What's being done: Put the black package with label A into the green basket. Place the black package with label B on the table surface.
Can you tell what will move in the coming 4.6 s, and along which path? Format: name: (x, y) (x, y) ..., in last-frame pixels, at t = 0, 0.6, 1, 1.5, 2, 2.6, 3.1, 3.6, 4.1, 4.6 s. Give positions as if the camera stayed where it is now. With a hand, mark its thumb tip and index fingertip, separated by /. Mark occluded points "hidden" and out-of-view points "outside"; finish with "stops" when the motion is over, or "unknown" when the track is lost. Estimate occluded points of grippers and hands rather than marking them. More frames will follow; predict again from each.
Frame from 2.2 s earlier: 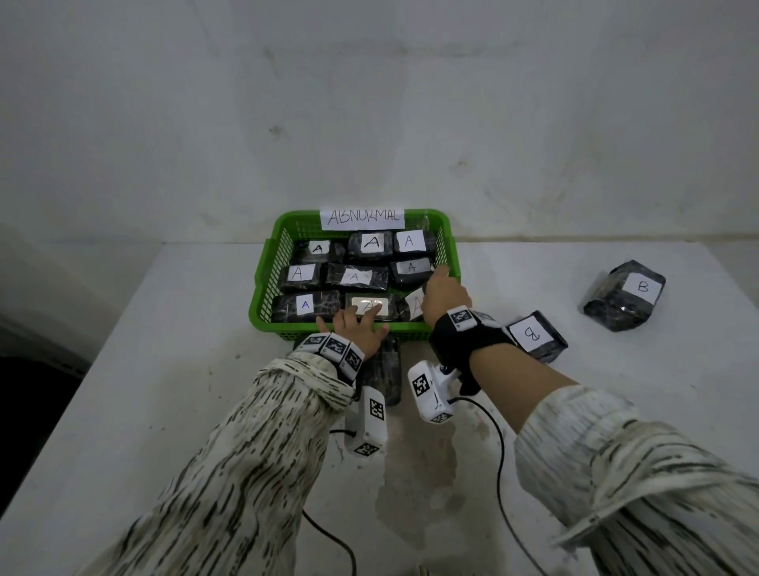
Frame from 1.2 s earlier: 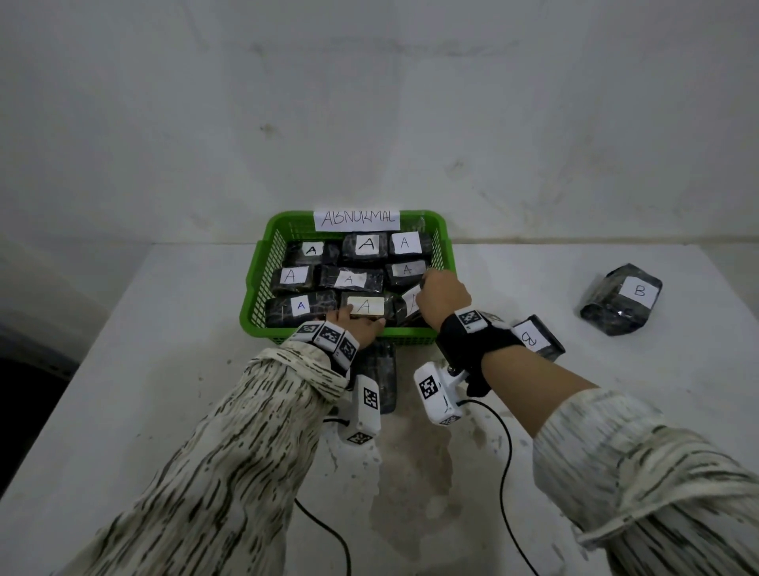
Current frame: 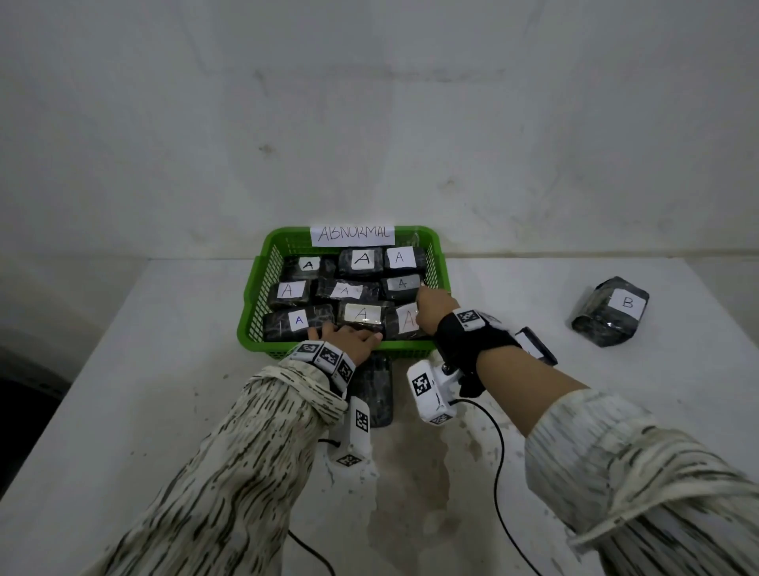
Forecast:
small black package with label B: (535, 347) (535, 347) (535, 347) (535, 347) (516, 356) (510, 349) (518, 347) (475, 316) (446, 324) (455, 332)
left hand: (379, 336)/(368, 334) (379, 336)/(372, 332) (380, 335)/(371, 330) (396, 339)/(384, 318) (457, 373)/(444, 333) (490, 321)/(463, 293) (497, 338)/(475, 319) (450, 306)/(433, 292) (430, 308)/(408, 296) (432, 308)/(411, 297)
right hand: (420, 310)/(422, 300) (423, 313)/(419, 303) (389, 353)/(420, 312) (415, 334)/(427, 302) (494, 379)/(519, 340) (511, 367)/(485, 306) (495, 305)/(490, 313) (480, 286)/(474, 290) (437, 327)/(449, 293) (452, 304)/(459, 302)

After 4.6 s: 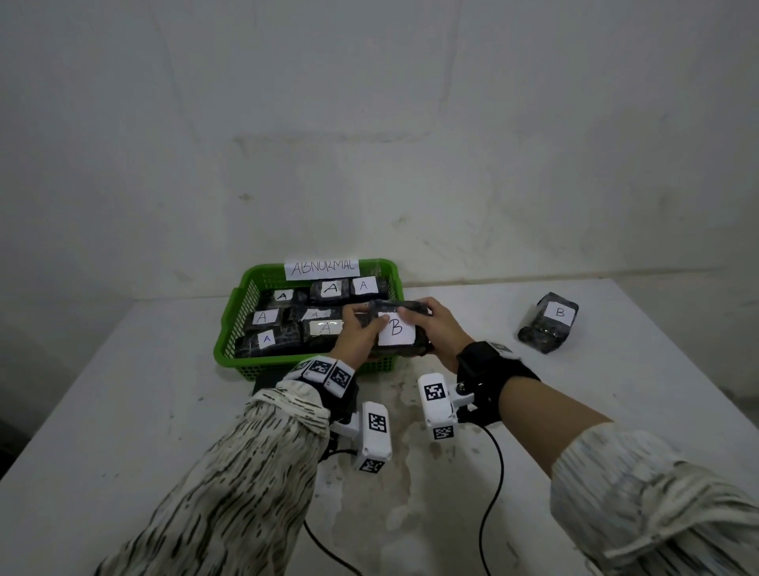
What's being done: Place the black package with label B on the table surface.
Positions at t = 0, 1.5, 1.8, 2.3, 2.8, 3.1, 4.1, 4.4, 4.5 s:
small black package with label B: (398, 328) (399, 321) (397, 330) (387, 328) (394, 329) (401, 336) (384, 332) stops
left hand: (383, 314)/(367, 309) (360, 293)/(368, 288) (366, 305)/(373, 294) (373, 316)/(362, 300) (385, 336)/(375, 296) (389, 341)/(383, 298) (381, 314)/(379, 304) (385, 323)/(379, 298) (382, 323)/(376, 296)
right hand: (400, 309)/(406, 309) (417, 300)/(397, 316) (395, 316)/(396, 322) (384, 341)/(385, 322) (392, 322)/(392, 320) (390, 315)/(386, 322) (382, 321)/(379, 318) (384, 333)/(379, 313) (380, 342)/(376, 311)

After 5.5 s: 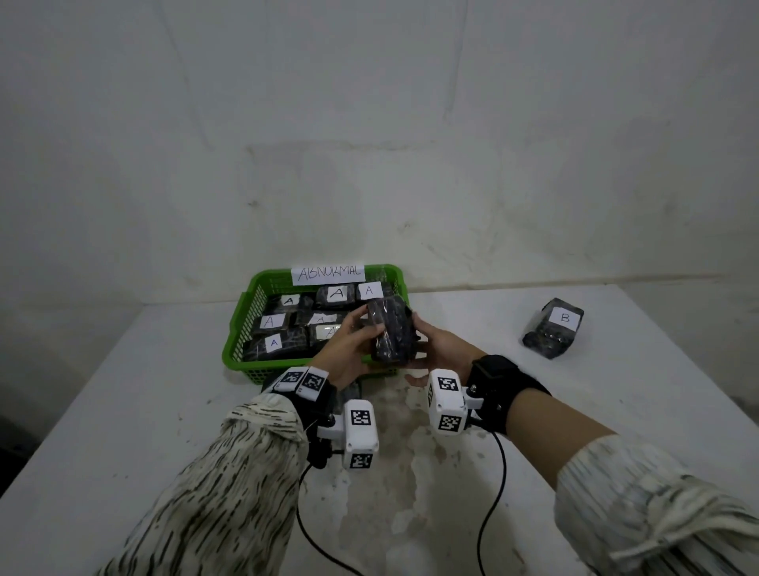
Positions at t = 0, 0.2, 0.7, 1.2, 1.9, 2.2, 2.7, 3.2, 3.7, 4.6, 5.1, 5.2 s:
small black package with label B: (391, 330) (394, 321) (397, 342) (388, 341) (383, 334) (378, 333) (382, 339) (383, 333) (387, 332) (399, 341) (395, 387) (392, 395)
left hand: (386, 330)/(379, 306) (372, 320)/(361, 314) (368, 321)/(378, 331) (394, 328)/(389, 314) (382, 321)/(385, 313) (381, 310)/(383, 314) (388, 327)/(370, 308) (374, 323)/(372, 332) (369, 324)/(363, 347) (378, 321)/(366, 336) (368, 386)/(363, 385) (371, 395)/(363, 390)
right hand: (412, 310)/(394, 334) (428, 306)/(408, 322) (397, 316)/(391, 317) (399, 310)/(383, 324) (386, 329)/(377, 317) (385, 323)/(388, 308) (387, 332)/(380, 341) (402, 309)/(400, 320) (399, 313)/(400, 303) (412, 312)/(416, 338) (401, 369)/(417, 359) (402, 379)/(414, 372)

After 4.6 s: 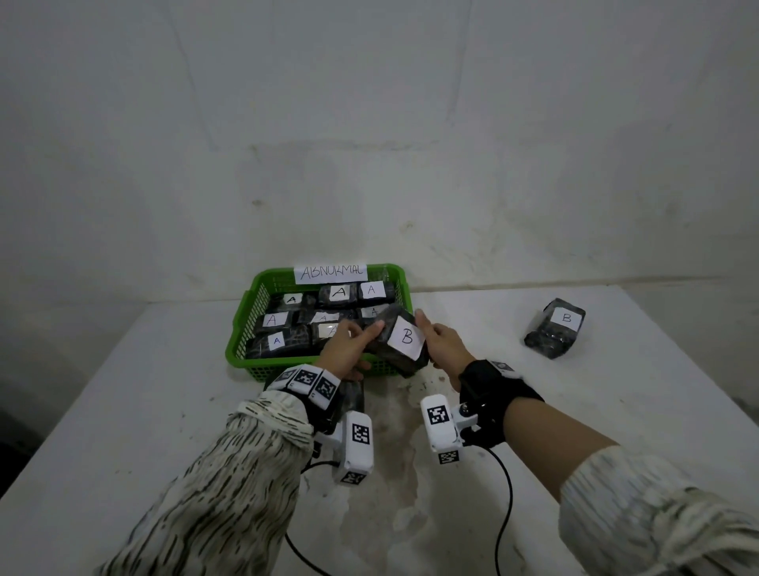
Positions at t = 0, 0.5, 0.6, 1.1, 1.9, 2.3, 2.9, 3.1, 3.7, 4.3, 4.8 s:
small black package with label B: (401, 340) (397, 386) (394, 394) (389, 391) hidden hidden (388, 392) stops
longer black package with label B: (555, 329) (555, 329) (555, 329) (555, 329) (555, 329) (543, 323) (425, 306) (403, 323) (406, 337) (410, 322) (400, 319)
left hand: (380, 320)/(368, 334) (370, 385)/(365, 384) (373, 394)/(365, 389) (375, 377)/(374, 376) (436, 363)/(408, 322) (440, 375)/(407, 332) (416, 292)/(398, 287) (401, 311)/(387, 293) (404, 318)/(405, 314) (407, 325)/(396, 304) (395, 332)/(389, 307)
right hand: (415, 311)/(418, 337) (403, 368)/(419, 358) (404, 378)/(416, 371) (400, 402)/(401, 383) (515, 330)/(537, 298) (526, 324)/(541, 306) (431, 346)/(438, 298) (428, 328)/(436, 301) (421, 304)/(422, 312) (413, 302)/(410, 301) (403, 338)/(398, 308)

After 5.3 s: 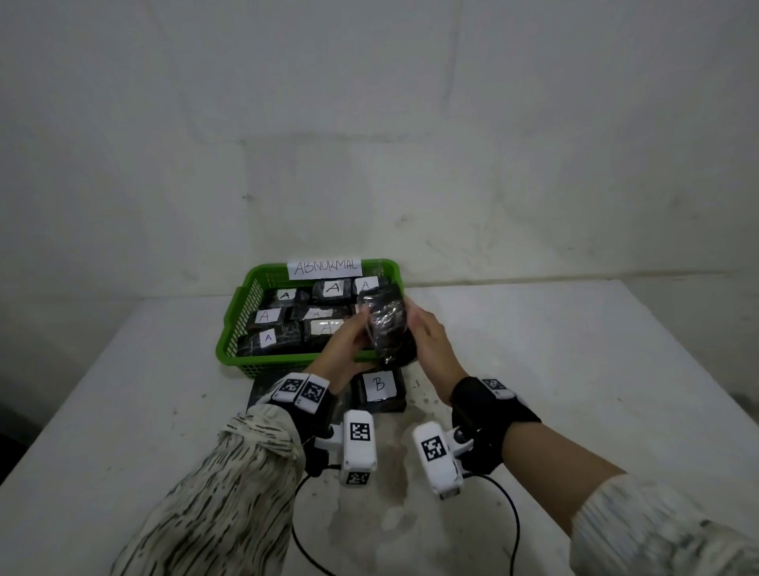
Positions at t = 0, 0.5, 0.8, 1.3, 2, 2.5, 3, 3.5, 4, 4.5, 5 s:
longer black package with label B: (388, 323) (393, 341) (390, 343) (394, 331) (388, 327) (401, 331) (394, 346) (389, 332) (394, 327) (394, 336) (393, 338)
left hand: (372, 307)/(386, 317) (382, 325)/(384, 321) (384, 316)/(373, 305) (385, 334)/(372, 314) (382, 335)/(367, 311) (379, 346)/(380, 316) (389, 325)/(376, 321) (384, 330)/(377, 314) (366, 332)/(372, 306) (400, 326)/(393, 321) (386, 322)/(391, 325)
right hand: (403, 305)/(396, 298) (396, 311)/(382, 317) (395, 317)/(386, 314) (396, 328)/(390, 310) (389, 344)/(403, 300) (406, 313)/(408, 307) (398, 325)/(408, 314) (387, 345)/(404, 309) (430, 311)/(422, 301) (398, 306)/(395, 300) (396, 319)/(393, 298)

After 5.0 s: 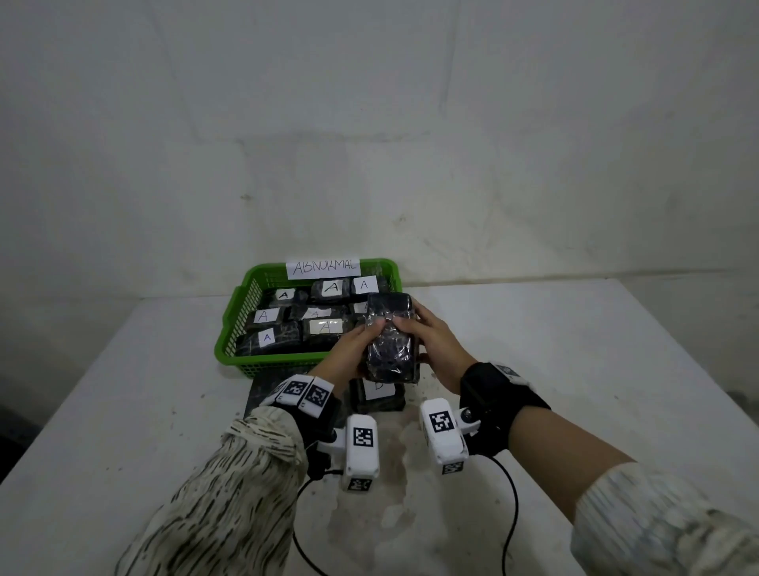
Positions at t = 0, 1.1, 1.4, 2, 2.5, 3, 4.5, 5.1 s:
longer black package with label B: (391, 336) (386, 347) (383, 342) (402, 335) (399, 337) (400, 338) (384, 328) (370, 354)
left hand: (385, 321)/(390, 323) (373, 315)/(389, 332) (378, 327)/(372, 313) (398, 370)/(401, 308) (388, 335)/(393, 310) (388, 346)/(393, 311) (352, 328)/(357, 325) (365, 346)/(348, 335)
right hand: (394, 318)/(391, 297) (390, 383)/(396, 308) (385, 373)/(412, 305) (404, 317)/(397, 316) (407, 326)/(397, 321) (396, 344)/(397, 324) (420, 320)/(421, 319) (380, 358)/(389, 350)

